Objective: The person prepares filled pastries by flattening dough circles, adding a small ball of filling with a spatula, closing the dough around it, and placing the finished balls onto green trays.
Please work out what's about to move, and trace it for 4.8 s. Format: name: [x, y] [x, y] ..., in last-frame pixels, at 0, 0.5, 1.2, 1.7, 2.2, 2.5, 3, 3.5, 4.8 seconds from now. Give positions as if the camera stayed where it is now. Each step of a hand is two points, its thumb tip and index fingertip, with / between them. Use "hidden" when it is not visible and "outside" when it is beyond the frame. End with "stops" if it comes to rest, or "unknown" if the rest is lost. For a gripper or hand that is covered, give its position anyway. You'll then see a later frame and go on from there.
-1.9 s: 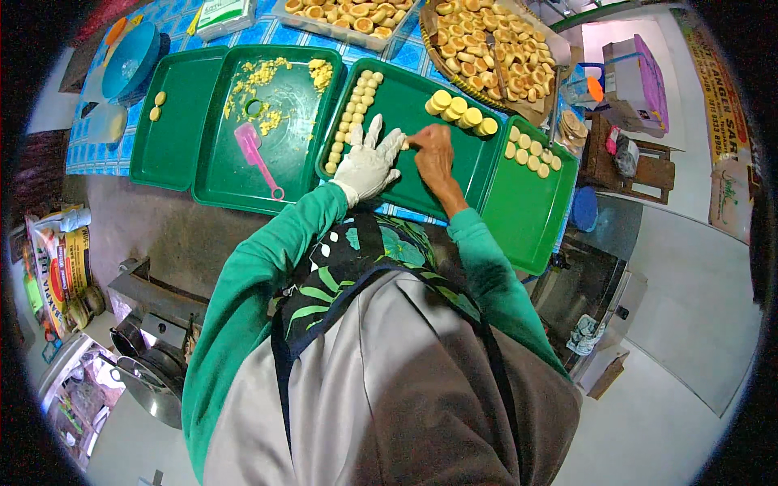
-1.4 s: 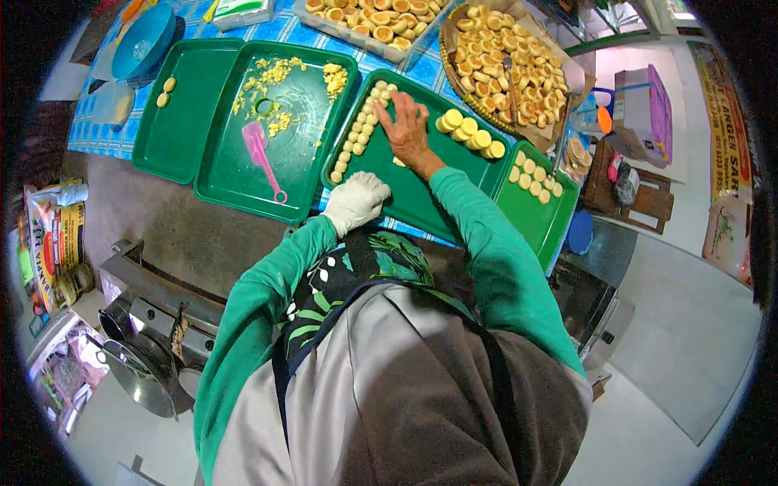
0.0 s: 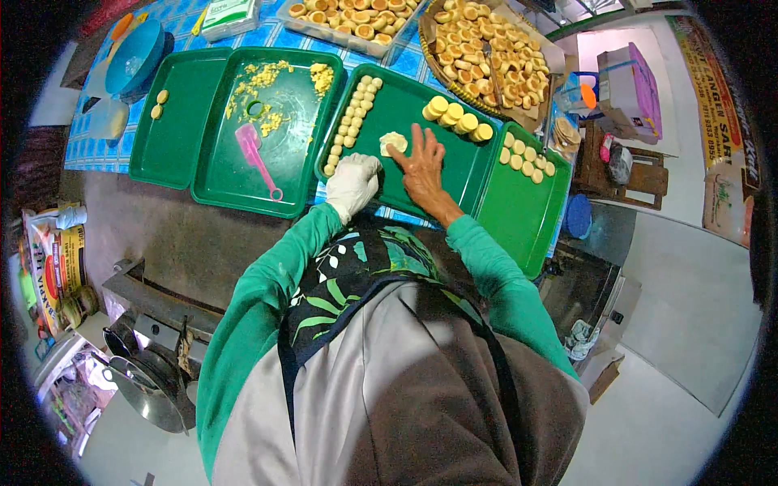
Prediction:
left hand: [373, 171]/[376, 170] [395, 170]/[392, 131] [397, 180]/[394, 143] [398, 166]/[395, 134] [386, 171]/[385, 145] [378, 177]/[381, 151] [368, 175]/[375, 155] [365, 171]/[372, 150] [387, 174]/[386, 145]
right hand: [409, 165]/[388, 147] [416, 156]/[398, 135] [421, 166]/[401, 144] [414, 152]/[399, 132] [412, 147]/[395, 133] [404, 149]/[388, 132] [400, 161]/[386, 142] [394, 161]/[380, 143] [404, 167]/[394, 146]

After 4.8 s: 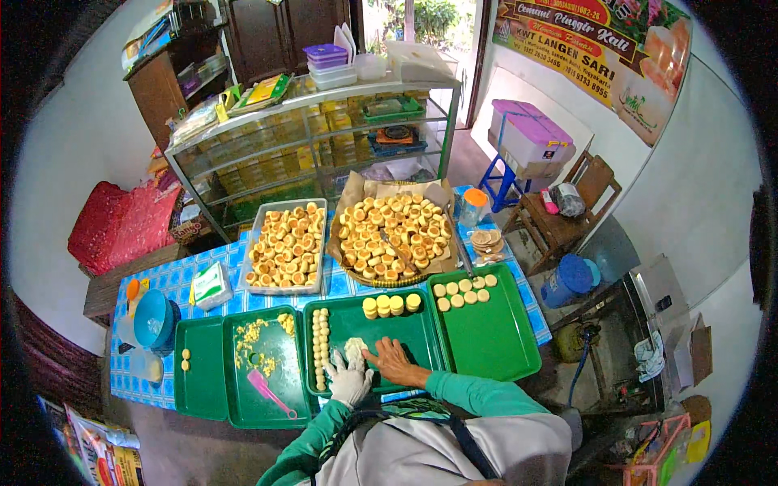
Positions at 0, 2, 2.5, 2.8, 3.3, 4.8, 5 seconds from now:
left hand: [372, 372]/[360, 352] [369, 360]/[356, 337] [368, 357]/[357, 335] [364, 354]/[351, 335] [371, 371]/[359, 350] stops
right hand: [382, 361]/[365, 350] [378, 347]/[360, 334] [377, 347]/[359, 333] [370, 334]/[352, 324] [348, 328]/[324, 322] [376, 351]/[360, 341] [375, 350]/[358, 341]

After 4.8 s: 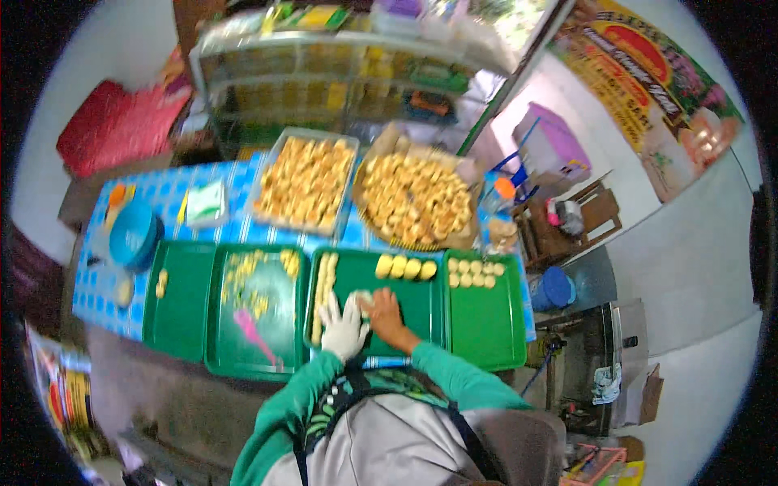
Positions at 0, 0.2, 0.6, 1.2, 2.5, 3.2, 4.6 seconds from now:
left hand: [368, 328]/[356, 299] [366, 325]/[357, 299] [362, 323]/[354, 297] [357, 319]/[351, 319] [354, 315]/[344, 317] [348, 315]/[338, 317] [346, 307]/[343, 309]
right hand: [374, 310]/[361, 296] [374, 309]/[360, 296] [374, 306]/[357, 293] [372, 310]/[353, 296] [380, 326]/[361, 314] [384, 323]/[364, 311] [386, 319]/[368, 304]

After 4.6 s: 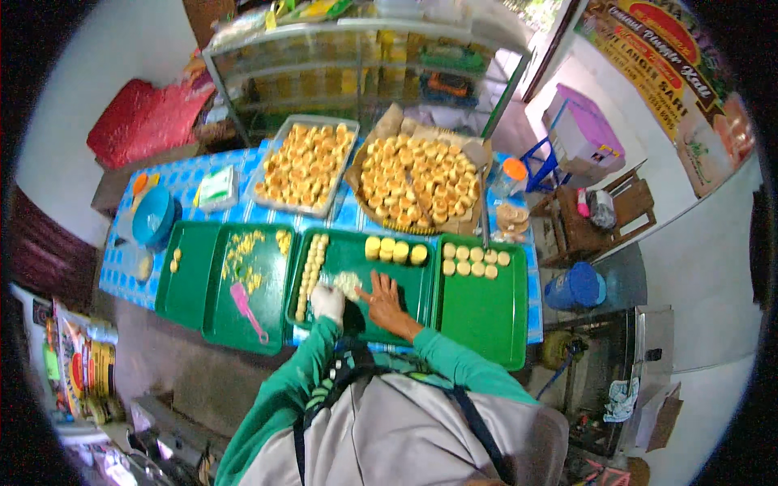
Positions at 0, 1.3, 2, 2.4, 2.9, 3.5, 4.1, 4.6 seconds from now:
yellow filling disc: [373, 243] [358, 275] [345, 283] [342, 283] [338, 288] [347, 286] stops
left hand: [333, 288]/[330, 290] [336, 292]/[329, 289] [329, 288]/[326, 292] [324, 274]/[326, 277] [338, 294]/[338, 298] [340, 280]/[345, 276] stops
right hand: [372, 302]/[354, 286] [359, 278]/[351, 259] [341, 290]/[343, 277] [341, 289]/[344, 278] [341, 283]/[342, 282] [346, 277]/[343, 277] [347, 276]/[349, 277] [355, 292]/[358, 285]

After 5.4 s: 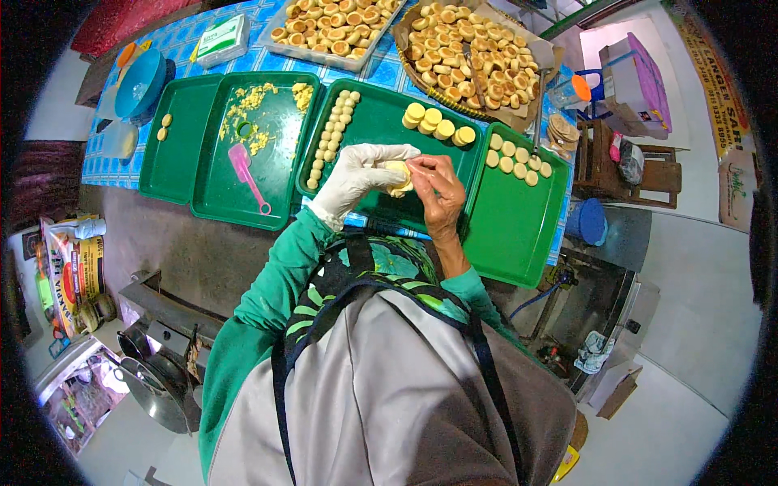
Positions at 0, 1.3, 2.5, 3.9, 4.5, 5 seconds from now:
pale dough piece: [397, 179] [406, 191] [417, 176] [404, 184] [394, 190] [375, 187]
yellow filling disc: [396, 173] [405, 192] [417, 178] [404, 182] hidden hidden
left hand: [405, 179]/[412, 151] [409, 176]/[412, 154] [424, 166]/[428, 152] [406, 176]/[415, 172] [394, 176]/[399, 177] [374, 166]/[380, 167]
right hand: [416, 176]/[413, 165] [442, 179]/[414, 169] [432, 166]/[418, 154] [410, 173]/[412, 171] [396, 176]/[394, 171] [388, 175]/[391, 175]

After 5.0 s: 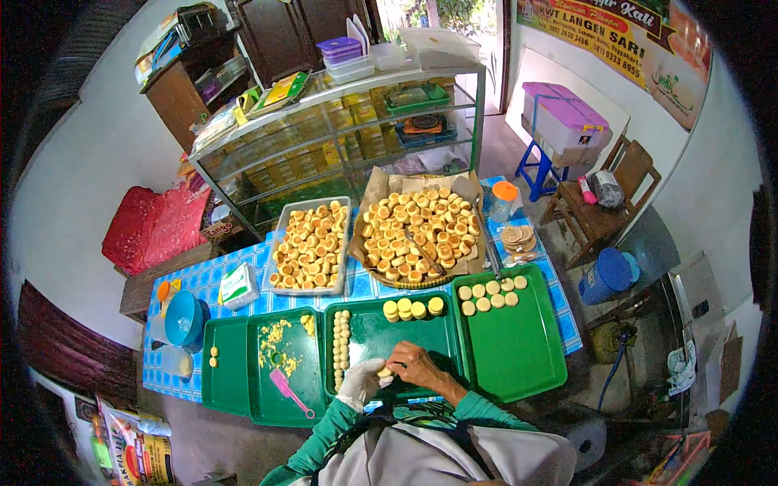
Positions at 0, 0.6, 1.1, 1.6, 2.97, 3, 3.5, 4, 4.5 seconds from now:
pale dough piece: [385, 377] [387, 373] [390, 370] [391, 367] [391, 371] [390, 372] [392, 371] [389, 380] [394, 362]
left hand: [378, 362]/[384, 360] [384, 369]/[388, 367] [382, 360]/[389, 356] [384, 353]/[388, 349] [385, 364]/[389, 362] [385, 363]/[388, 361] [385, 366]/[388, 365] [382, 378]/[385, 374] [381, 361]/[385, 356]
right hand: [389, 365]/[392, 363] [393, 365]/[395, 366] [394, 367]/[398, 366] [396, 360]/[399, 357] [392, 367]/[393, 362] [392, 366]/[393, 361] [394, 363]/[394, 362] [400, 377]/[397, 376] [406, 369]/[406, 369]

